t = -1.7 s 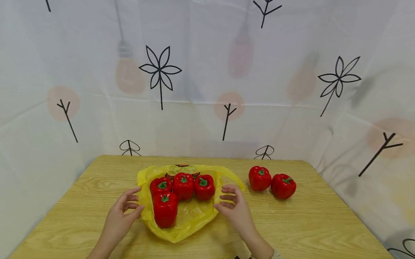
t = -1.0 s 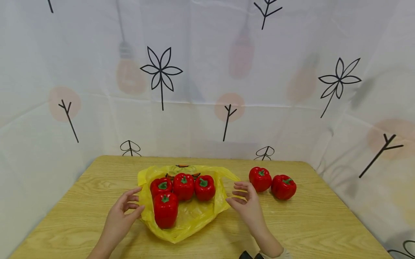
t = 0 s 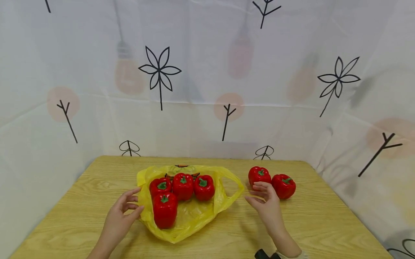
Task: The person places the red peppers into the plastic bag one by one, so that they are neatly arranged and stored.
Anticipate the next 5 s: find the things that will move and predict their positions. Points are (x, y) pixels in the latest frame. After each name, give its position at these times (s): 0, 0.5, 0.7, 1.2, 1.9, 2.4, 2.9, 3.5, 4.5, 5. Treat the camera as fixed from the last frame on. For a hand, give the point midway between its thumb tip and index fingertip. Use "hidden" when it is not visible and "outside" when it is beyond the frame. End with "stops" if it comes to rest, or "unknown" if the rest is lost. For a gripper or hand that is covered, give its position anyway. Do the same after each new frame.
right hand: (256, 190) (266, 191) (271, 192) (282, 192) (298, 193) (302, 192) (299, 187) (296, 185) (293, 184) (293, 184)

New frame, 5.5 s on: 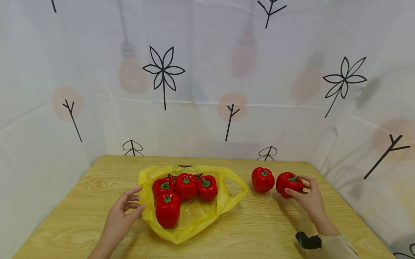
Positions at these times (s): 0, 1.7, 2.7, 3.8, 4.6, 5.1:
red bell pepper: (289, 185) (277, 183) (256, 182) (229, 185) (210, 193) (200, 200)
right hand: (300, 182) (288, 180) (266, 180) (237, 185) (218, 192) (208, 199)

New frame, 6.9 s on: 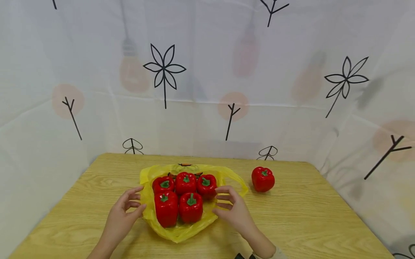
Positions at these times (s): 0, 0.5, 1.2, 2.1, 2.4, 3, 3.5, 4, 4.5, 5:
right hand: (219, 200) (233, 197) (249, 194) (263, 194) (266, 193) (275, 188) (278, 182) (273, 178) (270, 175) (269, 175)

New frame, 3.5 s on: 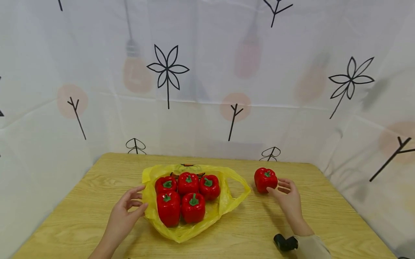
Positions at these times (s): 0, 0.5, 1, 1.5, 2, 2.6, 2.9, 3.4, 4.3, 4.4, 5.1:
red bell pepper: (265, 180) (265, 180) (265, 179) (265, 178) (266, 176) (265, 172) (264, 171) (257, 170) (234, 178) (231, 179) (218, 192)
right hand: (281, 183) (276, 179) (273, 176) (272, 176) (273, 173) (274, 169) (273, 168) (267, 167) (245, 176) (242, 178) (227, 191)

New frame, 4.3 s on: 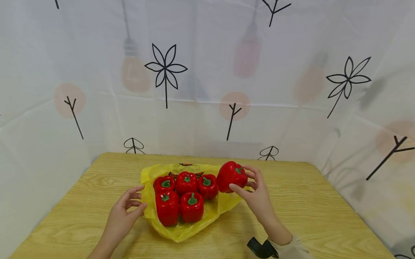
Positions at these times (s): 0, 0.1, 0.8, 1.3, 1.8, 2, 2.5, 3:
red bell pepper: (232, 177) (230, 178) (217, 192) (215, 200) (212, 201) stops
right hand: (243, 176) (241, 178) (226, 191) (220, 200) (216, 203) (217, 203) (226, 196) unknown

